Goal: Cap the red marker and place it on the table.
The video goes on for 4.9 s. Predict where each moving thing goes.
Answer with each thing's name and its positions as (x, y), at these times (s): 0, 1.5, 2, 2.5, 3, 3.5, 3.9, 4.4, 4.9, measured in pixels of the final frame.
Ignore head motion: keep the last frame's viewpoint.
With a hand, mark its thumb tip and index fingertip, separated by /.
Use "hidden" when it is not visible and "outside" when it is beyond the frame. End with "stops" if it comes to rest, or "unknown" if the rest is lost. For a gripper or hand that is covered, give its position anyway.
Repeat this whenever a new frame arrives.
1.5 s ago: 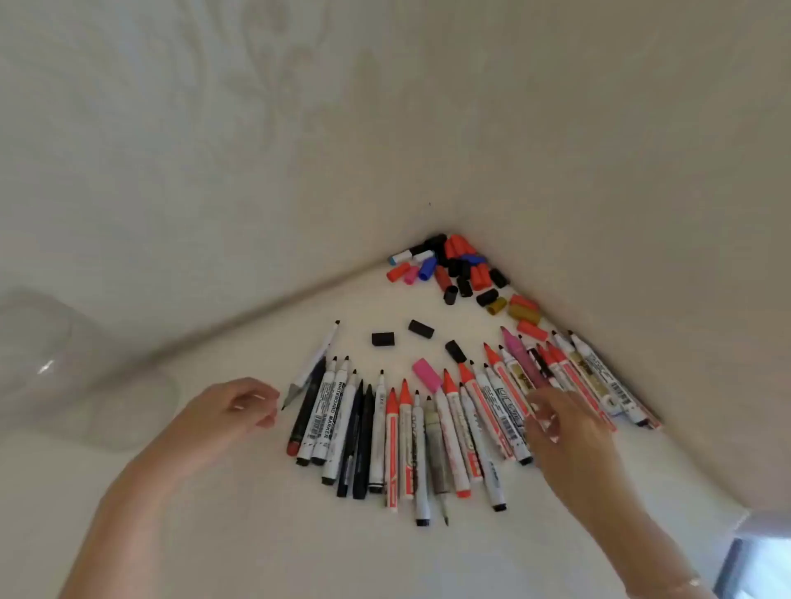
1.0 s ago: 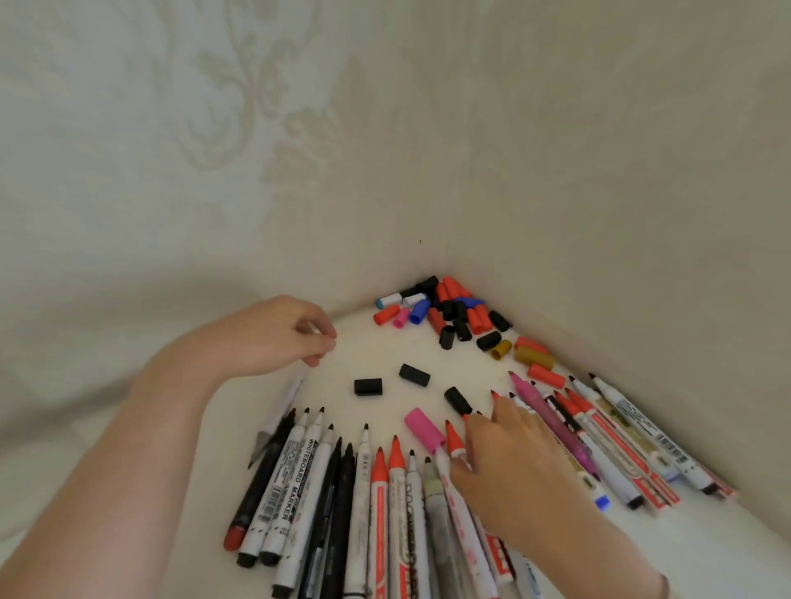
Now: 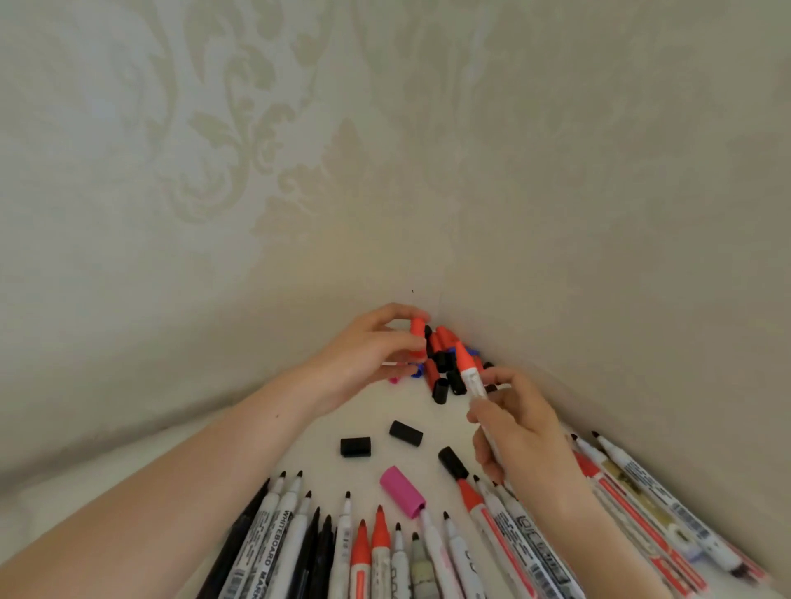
white marker with red tip: (480, 398) (410, 341) (320, 351) (316, 394) (289, 416) stops
red marker cap: (418, 329) (384, 309) (340, 293) (340, 388) (342, 395) stops
white marker with red tip: (497, 543) (497, 543) (497, 543) (497, 543) (497, 543) (520, 581) (491, 521) (459, 482) (425, 387)
left hand: (425, 342)/(437, 322) (402, 316)/(395, 296) (348, 313)/(336, 296) (318, 374)/(335, 360) (469, 502)/(514, 499) (488, 509)/(510, 507) (477, 458)/(499, 452) (386, 399)/(381, 402) (424, 397)/(430, 386)
right hand: (471, 396)/(467, 386) (407, 339)/(394, 325) (403, 359)/(406, 342) (454, 484)/(468, 465) (475, 397)/(477, 397) (472, 425)/(475, 425) (495, 382)/(488, 376) (446, 431)/(457, 391) (417, 370)/(446, 363)

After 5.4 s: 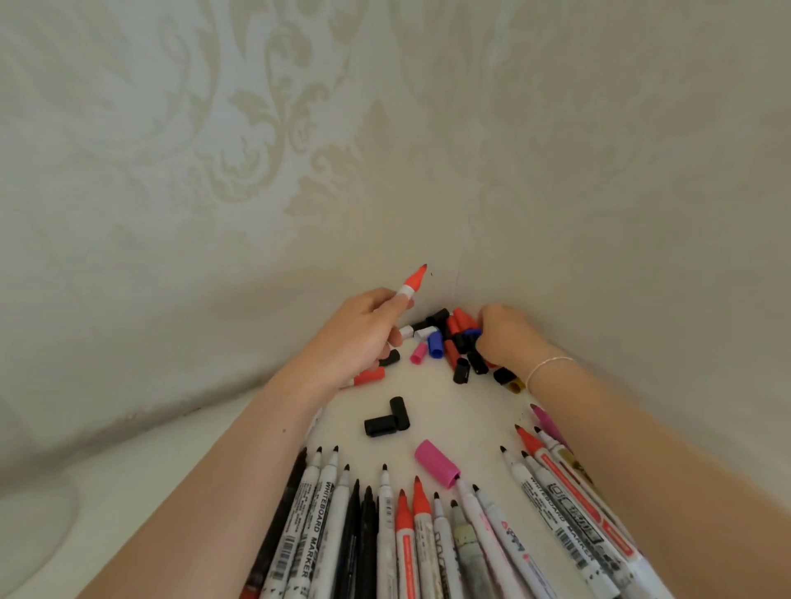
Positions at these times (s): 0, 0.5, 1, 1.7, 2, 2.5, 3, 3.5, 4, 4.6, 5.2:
white marker with red tip: (397, 305) (402, 307) (406, 311) (403, 303) (402, 292) (393, 328) (335, 367) (336, 371) (336, 371) (336, 371) hidden
red marker cap: hidden (483, 331) (463, 282) (427, 285) (428, 274) (417, 320) (359, 362) stops
white marker with red tip: (426, 543) (426, 543) (426, 543) (426, 543) (426, 543) (426, 543) (426, 543) (435, 590) (425, 337) (385, 293) (392, 302)
red marker cap: hidden hidden (486, 366) (486, 366) (486, 366) (486, 366) (486, 366) (486, 366) (486, 366) (462, 316) (432, 255)
left hand: (405, 291)/(417, 304) (414, 289)/(424, 303) (415, 298)/(428, 297) (419, 286)/(431, 300) (421, 274)/(433, 284) (420, 318)/(414, 344) (335, 358)/(331, 352) (329, 359)/(333, 354) (435, 341)/(443, 328) (381, 299)/(405, 308) (391, 305)/(408, 322)
right hand: (487, 337)/(484, 336) (493, 334)/(489, 326) (476, 285)/(451, 277) (424, 252)/(410, 279) (427, 240)/(445, 279) (412, 288)/(432, 325) (406, 490)/(405, 453) (407, 483)/(407, 435) (433, 289)/(481, 280) (492, 346)/(487, 337) (447, 245)/(443, 233)

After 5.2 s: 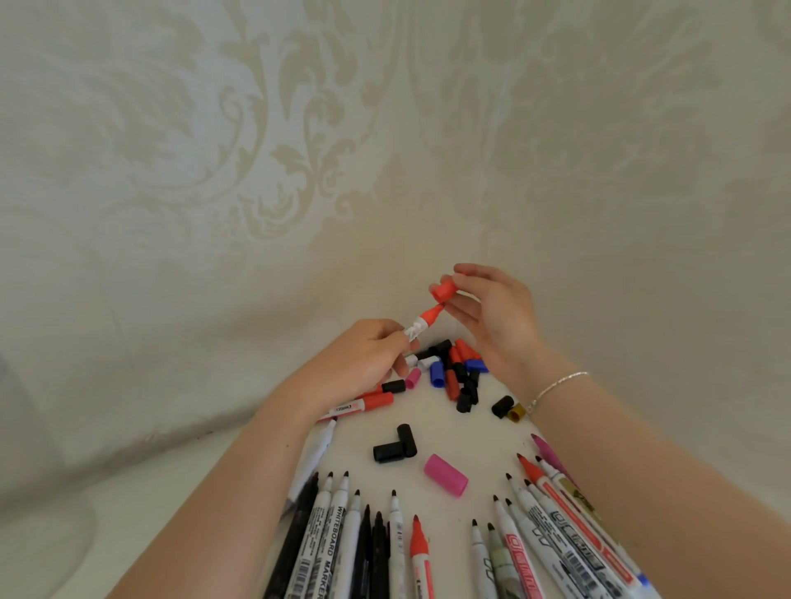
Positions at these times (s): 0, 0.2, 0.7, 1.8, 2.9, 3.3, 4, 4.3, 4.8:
white marker with red tip: (410, 333) (412, 332) (393, 328) (356, 409) hidden hidden hidden hidden hidden
red marker cap: (444, 290) (451, 290) (414, 311) (380, 406) hidden hidden hidden hidden hidden
white marker with red tip and stripe: (421, 566) (421, 566) (421, 566) outside (544, 385) (548, 387) (542, 392) (543, 394) (539, 383)
red marker cap: hidden hidden hidden hidden hidden hidden (470, 361) (473, 358) (491, 333)
left hand: (403, 334)/(418, 351) (403, 335)/(418, 351) (407, 309)/(417, 326) (360, 435)/(361, 416) (458, 351)/(475, 341) (452, 349)/(457, 346) (451, 355)/(460, 354) (467, 354)/(470, 355) (487, 339)/(493, 330)
right hand: (455, 281)/(452, 270) (462, 281)/(457, 267) (424, 292)/(418, 291) (413, 565)/(416, 487) (527, 353)/(542, 358) (529, 352)/(545, 359) (520, 356)/(529, 360) (519, 357)/(527, 362) (512, 351)/(517, 353)

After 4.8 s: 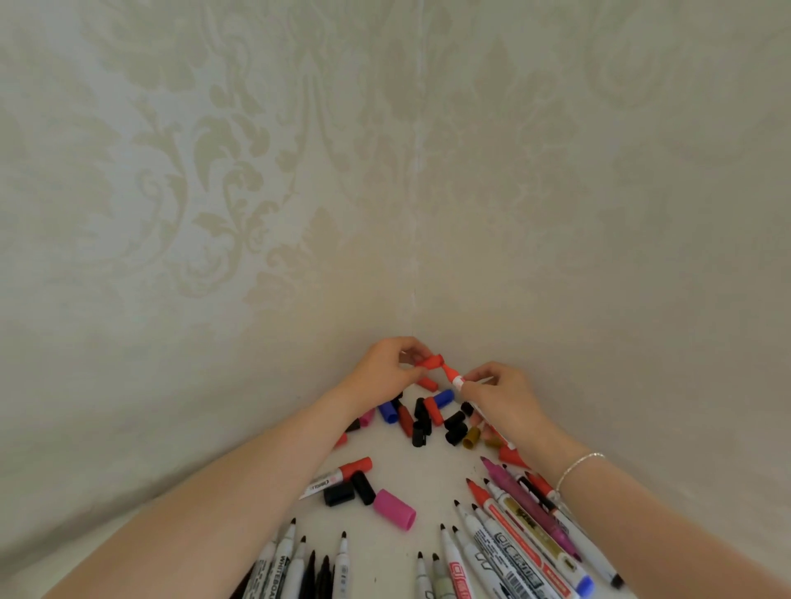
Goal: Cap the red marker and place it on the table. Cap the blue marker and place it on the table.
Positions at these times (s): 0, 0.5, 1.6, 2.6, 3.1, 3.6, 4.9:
white marker with red tip and stripe: (477, 406) (461, 412) (413, 378) (296, 442) (257, 437) (229, 433) (229, 433)
red marker cap: (430, 363) (426, 374) hidden (390, 372) (347, 397) (307, 420) (307, 420)
white dual-tip marker: (257, 524) (257, 524) (257, 524) (257, 524) (257, 524) (254, 527) (321, 370)
left hand: (432, 368)/(437, 359) (420, 376)/(434, 367) (418, 363)/(423, 367) (260, 434)/(265, 431) (266, 404)/(286, 399) (271, 496)/(251, 494) (311, 355)/(327, 359)
right hand: (452, 378)/(459, 379) (447, 401)/(445, 384) (420, 366)/(419, 372) (366, 397)/(373, 381) (327, 411)/(331, 398) (398, 375)/(378, 376) (353, 396)/(345, 394)

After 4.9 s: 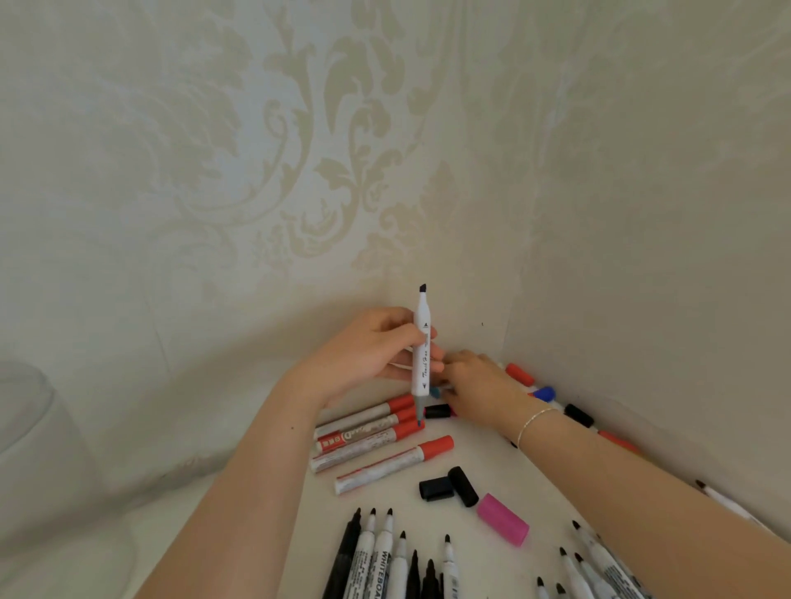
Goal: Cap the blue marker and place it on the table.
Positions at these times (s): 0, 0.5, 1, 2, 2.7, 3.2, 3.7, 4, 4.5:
white dual-tip marker: (423, 352) (428, 359) (432, 363) (424, 369) (415, 378) (418, 369) (382, 304) stops
white cap with blue end: (436, 390) (477, 289) (463, 287) (435, 322) (415, 310) (403, 304) (333, 253) (335, 246) (337, 254)
white marker cap: hidden (470, 389) (470, 389) (470, 389) hidden hidden (461, 340) (457, 352) (442, 352)
left hand: (422, 335)/(438, 341) (435, 342)/(454, 328) (443, 347)/(456, 333) (439, 295)/(434, 355) (422, 283)/(406, 343) (413, 278)/(410, 334) (339, 250)/(376, 271) (361, 264)/(377, 265) (363, 270)/(380, 271)
right hand: (445, 382)/(434, 377) (475, 291)/(463, 273) (465, 283)/(464, 272) (449, 317)/(432, 324) (467, 377)/(479, 384) (465, 379)/(474, 370) (457, 339)/(453, 333) (457, 352)/(461, 345) (438, 352)/(431, 345)

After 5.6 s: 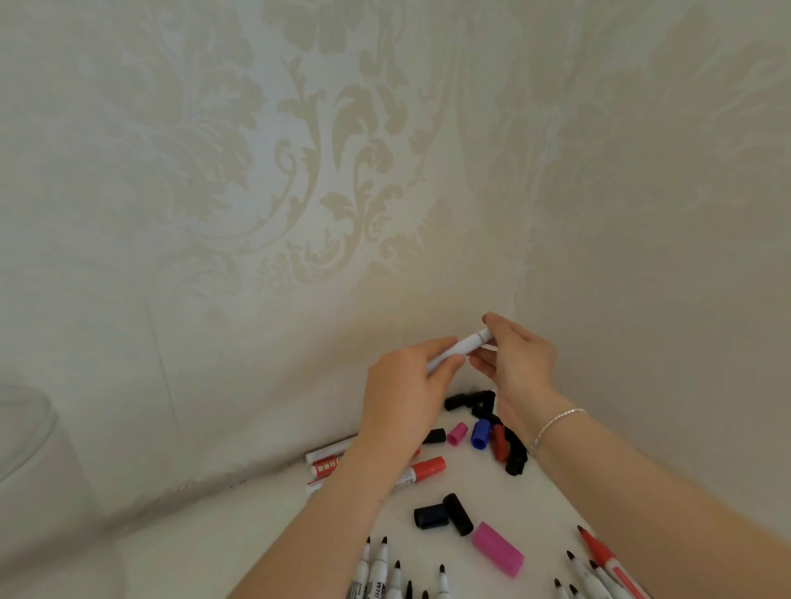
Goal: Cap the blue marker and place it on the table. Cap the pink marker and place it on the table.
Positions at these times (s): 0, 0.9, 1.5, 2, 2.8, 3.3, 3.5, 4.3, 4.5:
white dual-tip marker: (445, 357) (379, 472) (388, 469) (374, 475) (351, 484) (351, 484) (351, 484) (351, 484) hidden
white marker cap: (478, 338) (409, 458) hidden hidden hidden hidden hidden hidden hidden
white marker with pink label: hidden outside outside outside outside (589, 441) (597, 444) (607, 446) (590, 446)
red marker cap: hidden (514, 399) (514, 399) (514, 399) (514, 399) (514, 399) (514, 399) (529, 402) (530, 403)
left hand: (461, 351)/(458, 327) (377, 490)/(368, 452) (375, 478)/(372, 450) (480, 488)/(484, 482) (470, 546)/(500, 509) (506, 442)/(505, 417) (550, 433)/(535, 431) (535, 384)/(535, 397) (539, 398)/(562, 412)
right hand: (488, 318)/(482, 314) (418, 454)/(412, 449) (417, 446)/(410, 449) (510, 463)/(494, 462) outside (600, 437)/(605, 436) (604, 425)/(607, 433) (610, 426)/(603, 414) (597, 432)/(579, 415)

